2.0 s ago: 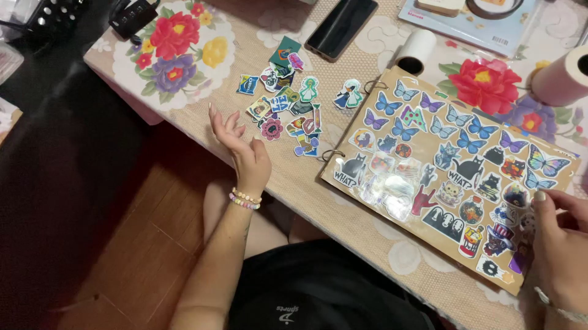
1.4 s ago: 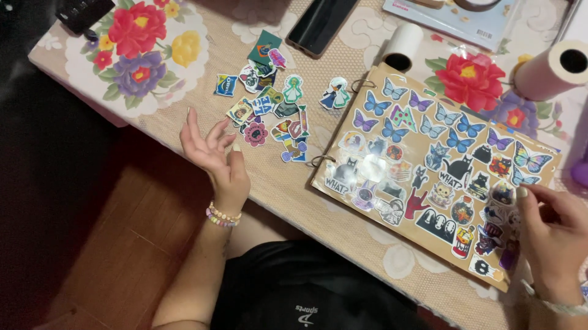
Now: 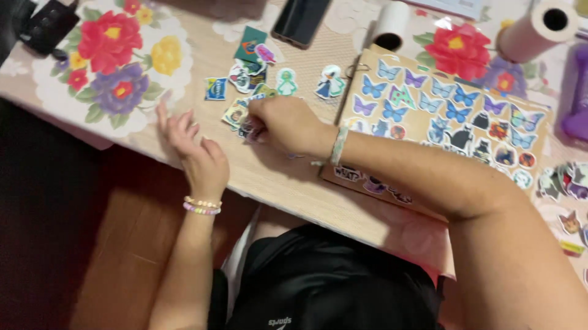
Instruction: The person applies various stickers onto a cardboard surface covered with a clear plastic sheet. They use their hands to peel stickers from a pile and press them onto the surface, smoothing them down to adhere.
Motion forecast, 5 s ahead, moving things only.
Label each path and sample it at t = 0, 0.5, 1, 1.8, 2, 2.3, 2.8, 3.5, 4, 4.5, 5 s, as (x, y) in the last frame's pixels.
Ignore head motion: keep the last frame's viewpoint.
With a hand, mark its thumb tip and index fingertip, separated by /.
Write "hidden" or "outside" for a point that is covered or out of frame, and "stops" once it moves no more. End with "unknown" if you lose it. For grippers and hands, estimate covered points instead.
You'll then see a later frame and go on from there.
pink flower sticker: (256, 129) (399, 252) (419, 234) (429, 229) (429, 229) (427, 197) (430, 141) (427, 119) (418, 126) stops
left hand: (202, 143)/(170, 117) (295, 197)/(263, 199) (349, 312)/(401, 237) (369, 296)/(417, 260) (395, 231)/(349, 216) (419, 190)/(364, 109) (413, 129)/(390, 43) (381, 100)/(352, 42) (382, 105)/(355, 46) (383, 107)/(356, 46) (374, 90)/(349, 33)
right hand: (262, 141)/(258, 122) (426, 277)/(410, 267) (460, 271)/(437, 254) (466, 267)/(448, 242) (449, 255)/(443, 237) (431, 205)/(432, 204) (445, 139)/(447, 137) (438, 123)/(449, 117) (433, 130)/(438, 123) (428, 129)/(435, 128) (421, 140)/(424, 145)

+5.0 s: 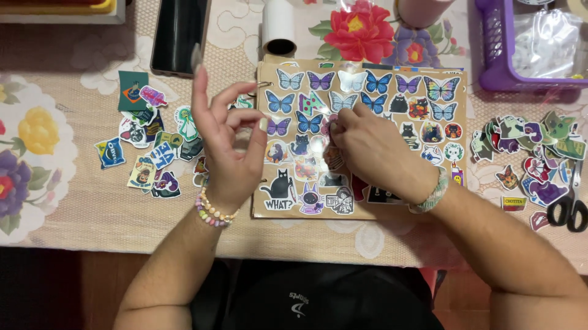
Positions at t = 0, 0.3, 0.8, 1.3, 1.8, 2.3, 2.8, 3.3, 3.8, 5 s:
left hand: (261, 118)/(200, 72) (280, 113)/(222, 27) (286, 120)/(240, 42) (287, 120)/(237, 47) (286, 120)/(240, 49) (285, 121)/(239, 48) (285, 120)/(241, 48) (284, 121)/(243, 47) (286, 121)/(244, 49) (285, 120)/(246, 53)
right hand: (341, 142)/(348, 144) (305, 88)/(309, 81) (297, 79)/(296, 70) (301, 72)/(291, 51) (300, 73)/(301, 76) (298, 73)/(305, 74) (303, 71)/(306, 76) (301, 65)/(301, 73) (288, 72)/(284, 72) (304, 46)/(314, 35)

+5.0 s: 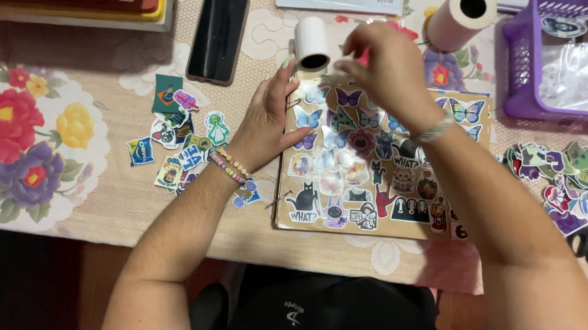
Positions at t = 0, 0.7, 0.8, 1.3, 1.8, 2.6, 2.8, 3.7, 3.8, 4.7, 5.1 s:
left hand: (311, 132)/(286, 69) (340, 129)/(340, 71) (340, 127)/(337, 69) (337, 128)/(325, 67) stops
right hand: (338, 64)/(349, 55) (345, 98)/(352, 91) (346, 92)/(357, 87) (351, 98)/(352, 89) (351, 98)/(357, 85) (349, 94)/(354, 91) (353, 92)/(354, 91) (345, 89)/(350, 91) (347, 90)/(350, 91) (341, 93)/(348, 90) (377, 58)/(387, 60)

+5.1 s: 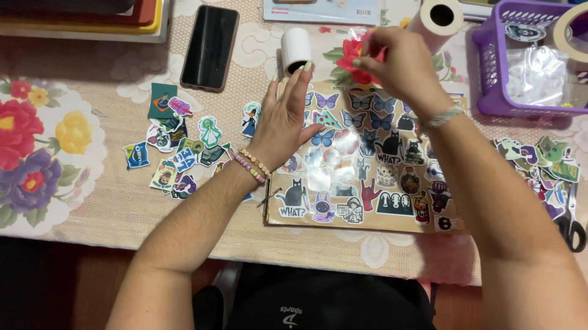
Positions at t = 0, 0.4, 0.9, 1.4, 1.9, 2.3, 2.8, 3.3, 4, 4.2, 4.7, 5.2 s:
light blue butterfly sticker: (360, 102) (360, 102) (360, 102) (360, 102) (360, 102) (360, 102) (360, 103) (362, 98) (348, 102) (347, 104) (347, 104) (352, 106)
left hand: (323, 127)/(309, 72) (345, 131)/(346, 69) (346, 120)/(365, 65) (347, 122)/(358, 66) (345, 121)/(358, 67) (345, 122)/(359, 69) (346, 121)/(357, 65) (348, 127)/(339, 54) stops
right hand: (356, 62)/(365, 64) (360, 106)/(363, 95) (361, 108)/(363, 98) (364, 101)/(368, 96) (363, 101)/(369, 95) (365, 97)/(371, 98) (365, 91)/(370, 97) (366, 90)/(363, 90) (353, 97)/(349, 96) (351, 98)/(348, 97) (355, 93)/(348, 97) (346, 101)/(363, 85)

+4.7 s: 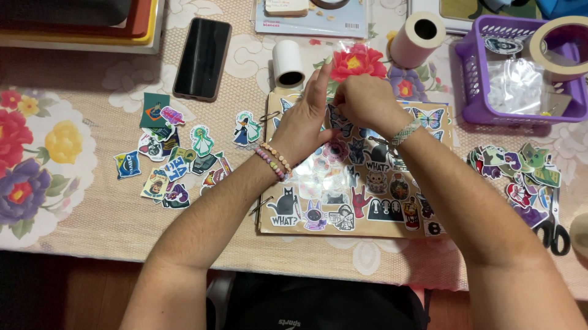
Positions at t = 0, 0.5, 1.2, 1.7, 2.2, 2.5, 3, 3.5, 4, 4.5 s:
left hand: (335, 135)/(328, 66) (336, 136)/(328, 67) (344, 137)/(357, 81) (357, 134)/(381, 75) (362, 138)/(380, 73) (361, 143)/(363, 70) (346, 142)/(344, 68) (345, 143)/(342, 70) (345, 112)/(318, 37) (309, 87)/(284, 9)
right hand: (344, 102)/(338, 107) (336, 110)/(353, 96) (377, 121)/(377, 105) (371, 125)/(374, 111) (374, 117)/(375, 113) (368, 118)/(370, 112) (366, 116)/(367, 111) (367, 116)/(366, 109) (375, 97)/(390, 92) (381, 137)/(382, 136)

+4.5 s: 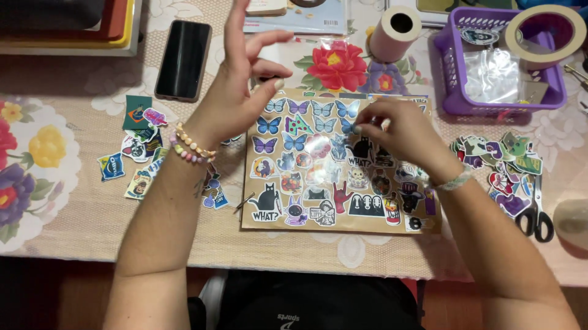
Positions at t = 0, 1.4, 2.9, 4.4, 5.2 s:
left hand: (279, 79)/(243, 2) (270, 141)/(237, 66) (271, 143)/(232, 65) (270, 141)/(234, 65) (308, 113)/(309, 49)
right hand: (357, 128)/(358, 127) (280, 118)/(277, 120) (276, 117)/(273, 114) (310, 72)/(318, 76) (382, 90)/(374, 83)

